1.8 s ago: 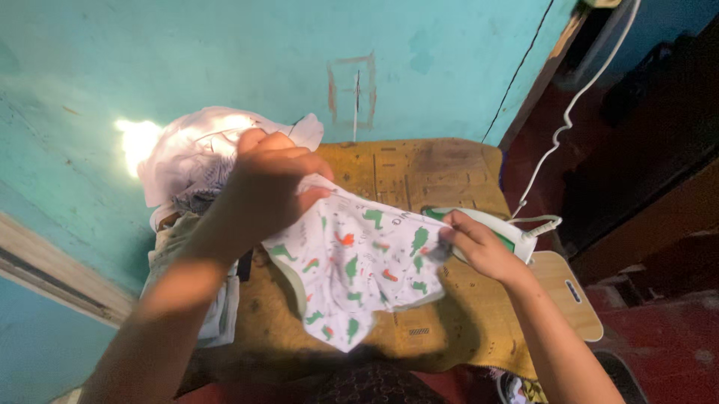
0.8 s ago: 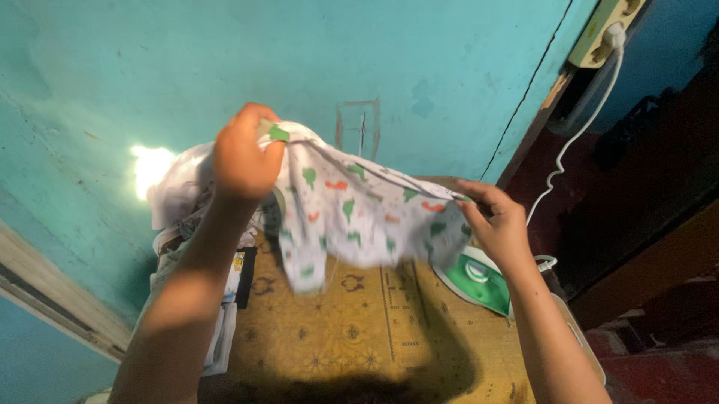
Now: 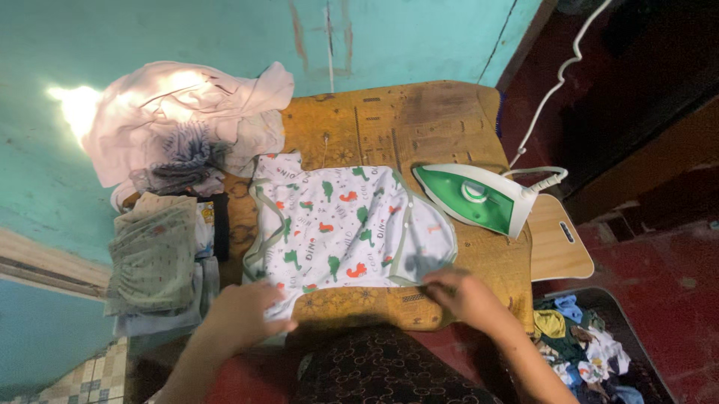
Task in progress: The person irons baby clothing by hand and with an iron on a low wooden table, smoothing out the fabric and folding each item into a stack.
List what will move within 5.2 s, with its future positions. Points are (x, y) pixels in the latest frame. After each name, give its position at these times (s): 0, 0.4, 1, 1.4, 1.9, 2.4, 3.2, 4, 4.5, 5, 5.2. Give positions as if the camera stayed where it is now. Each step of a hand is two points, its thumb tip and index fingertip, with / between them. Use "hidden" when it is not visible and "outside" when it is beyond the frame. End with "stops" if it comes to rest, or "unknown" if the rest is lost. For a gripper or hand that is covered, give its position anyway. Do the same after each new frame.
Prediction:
left hand: (290, 324)/(284, 297) (418, 234)/(414, 217) (412, 237)/(415, 232) (418, 242)/(417, 240) (415, 237)/(412, 237) (413, 240)/(410, 236) (414, 241)/(413, 242) (411, 240)/(413, 243) (409, 239)/(409, 243) (414, 247)/(413, 244) (414, 244)/(412, 242)
right hand: (433, 294)/(427, 283) (462, 256)/(463, 234) (450, 244)/(449, 237) (428, 243)/(432, 236) (424, 240)/(427, 242) (422, 244)/(424, 243) (422, 242)/(425, 240) (418, 245)/(422, 247) (417, 247)/(419, 249) (422, 243)/(421, 247) (422, 241)/(420, 246)

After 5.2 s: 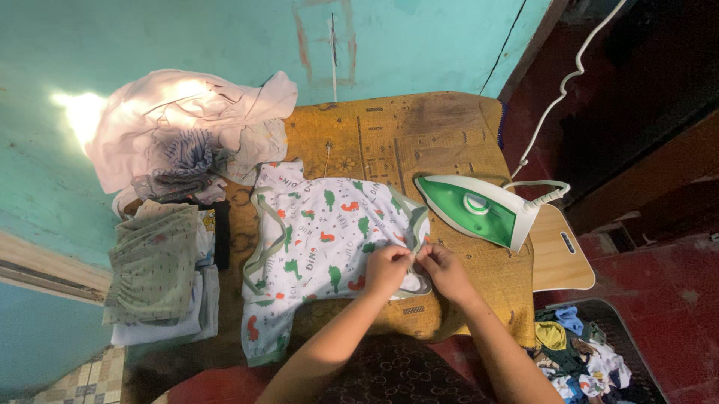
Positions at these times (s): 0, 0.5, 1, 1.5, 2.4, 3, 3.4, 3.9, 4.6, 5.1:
white dinosaur-print baby onesie: (333, 238) (332, 242) (334, 239) (332, 240) (335, 237) (334, 238) (329, 242) (327, 241) (286, 239) (306, 188)
left hand: (411, 257)/(409, 255) (407, 262)/(408, 261) (420, 240)/(417, 240) (419, 241)/(417, 241) (413, 240)/(416, 237) (415, 245)/(413, 238) (346, 279)/(338, 269) (269, 327)/(270, 305) (92, 179)/(73, 162) (104, 44)/(96, 12)
right hand: (420, 255)/(418, 259) (405, 246)/(418, 235) (433, 238)/(437, 236) (427, 237)/(431, 240) (419, 244)/(418, 245) (424, 245)/(420, 246) (413, 291)/(415, 283) (395, 302)/(398, 287) (446, 213)/(444, 190) (435, 138)/(431, 119)

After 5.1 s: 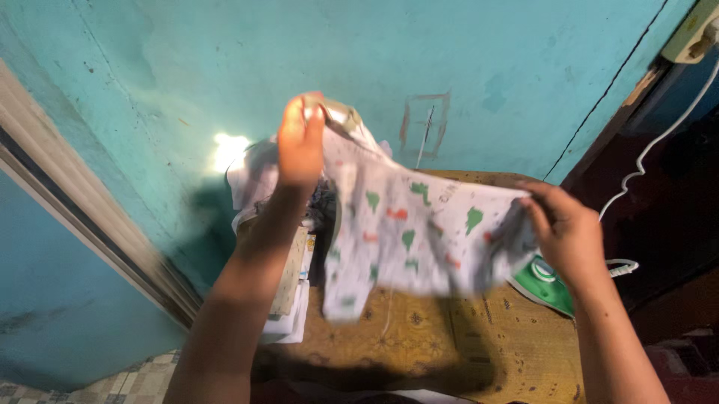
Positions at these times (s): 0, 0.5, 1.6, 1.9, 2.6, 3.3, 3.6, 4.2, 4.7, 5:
white dinosaur-print baby onesie: (418, 227) (400, 257) (388, 288) (383, 291) (398, 294) (391, 294) (379, 297) (394, 283) (396, 281) (387, 296)
green and white iron: (545, 281) (545, 281) (545, 281) (545, 281) (545, 281) (491, 260) (439, 283) (407, 299) (390, 312) (420, 281)
left hand: (317, 110)/(318, 91) (345, 298)/(345, 301) (470, 286)/(468, 275) (476, 268)/(471, 265) (438, 246)/(434, 239) (339, 247)/(328, 256) (323, 238)/(317, 243) (319, 309)/(316, 307) (312, 307)/(311, 306) (339, 265)/(344, 254)
right hand: (522, 208)/(521, 194) (467, 300)/(458, 298) (472, 320)/(485, 310) (479, 324)/(488, 314) (449, 329)/(457, 302) (485, 251)/(499, 246) (417, 288)/(445, 284) (387, 304)/(415, 293) (371, 315)/(393, 296) (400, 277)/(430, 276)

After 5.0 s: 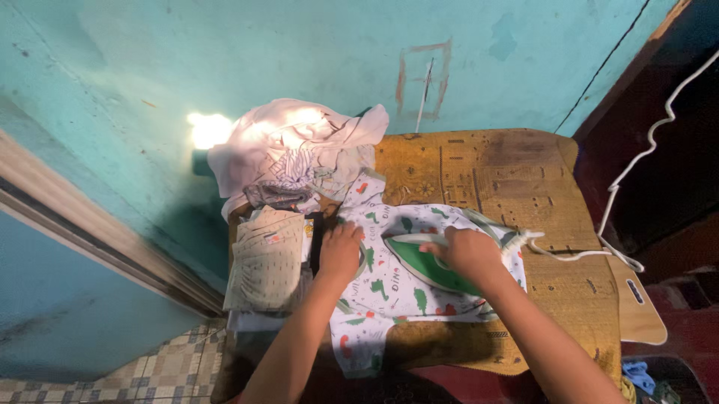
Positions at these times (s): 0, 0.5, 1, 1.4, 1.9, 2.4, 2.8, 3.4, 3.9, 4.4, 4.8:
white dinosaur-print baby onesie: (407, 269) (404, 270) (412, 257) (412, 262) (407, 268) (407, 272) (404, 266) (419, 256) (414, 257) (438, 257) (493, 243)
green and white iron: (444, 258) (404, 215) (491, 246) (498, 247) (487, 247) (501, 224) (495, 211) (562, 212) (620, 232) stops
left hand: (353, 243)/(357, 231) (330, 215)/(327, 208) (409, 246)/(405, 226) (400, 246)/(382, 224) (424, 210)/(426, 208) (432, 203)/(437, 203) (387, 209)/(381, 207) (414, 269)/(409, 266) (443, 313)/(438, 305) (371, 315)/(369, 299) (374, 204)/(376, 198)
right hand: (420, 252)/(451, 247) (380, 213)/(407, 210) (476, 247)/(498, 237) (483, 250)/(509, 251) (468, 258)/(487, 241) (469, 233)/(490, 230) (466, 219)/(496, 222) (516, 220)/(529, 202) (480, 322)/(467, 285) (536, 284)/(526, 274) (579, 226)/(569, 214)

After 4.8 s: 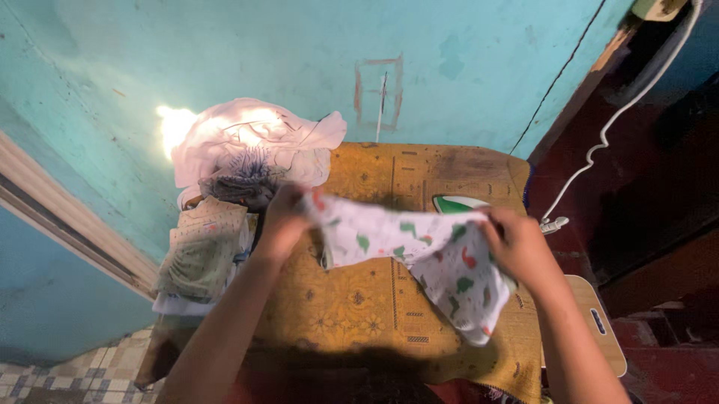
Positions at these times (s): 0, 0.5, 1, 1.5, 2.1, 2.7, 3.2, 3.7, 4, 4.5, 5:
white dinosaur-print baby onesie: (416, 241) (412, 201) (374, 298) (376, 299) (383, 292) (377, 294) (374, 287) (378, 290) (381, 292) (379, 285) (316, 248)
green and white iron: (477, 211) (477, 211) (477, 211) (477, 211) (472, 190) (402, 214) (406, 198) (410, 207) (455, 222) (472, 222) (472, 222)
left hand: (308, 198)/(311, 194) (316, 158)/(327, 151) (314, 242)/(302, 243) (397, 223)/(389, 218) (370, 225)/(363, 219) (359, 222)/(357, 222) (358, 228)/(357, 224) (356, 232)/(354, 227) (317, 277)/(297, 267) (304, 268)/(305, 262) (223, 147)/(225, 147)
right hand: (483, 226)/(477, 215) (483, 256)/(469, 242) (402, 285)/(396, 273) (401, 243)/(404, 230) (466, 209)/(487, 196) (391, 237)/(396, 222) (401, 203)/(410, 192) (403, 204)/(410, 191) (452, 213)/(461, 197) (335, 272)/(326, 258) (387, 267)/(392, 252)

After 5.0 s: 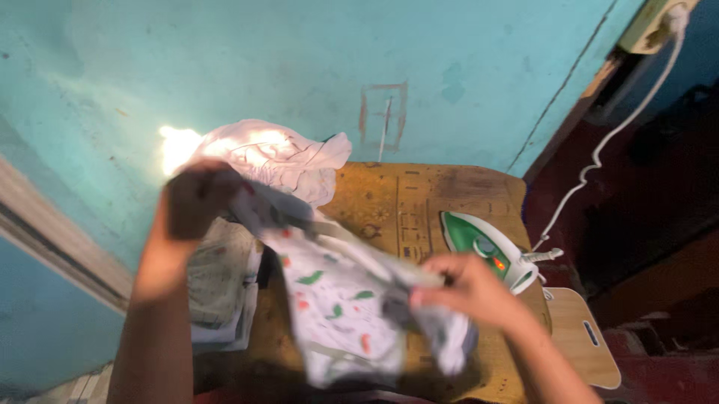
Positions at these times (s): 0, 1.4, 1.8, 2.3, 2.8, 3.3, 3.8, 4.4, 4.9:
white dinosaur-print baby onesie: (343, 292) (386, 328) (384, 332) (380, 333) (381, 325) (371, 324) (429, 322) (479, 283) (423, 167)
green and white iron: (489, 251) (489, 251) (460, 256) (424, 259) (457, 269) (534, 252) (572, 264) stops
left hand: (240, 183)/(242, 182) (389, 234)/(377, 224) (373, 267)/(361, 269) (359, 277)/(349, 279) (361, 276)/(351, 277) (463, 386)/(476, 378) (509, 296)/(504, 285) (349, 171)/(344, 142) (301, 114)/(289, 88)
right hand: (411, 306)/(413, 289) (414, 275)/(430, 246) (452, 247)/(456, 229) (408, 252)/(414, 233) (436, 257)/(445, 239) (485, 279)/(489, 263) (518, 386)/(482, 342) (565, 294)/(554, 283) (537, 175)/(540, 165)

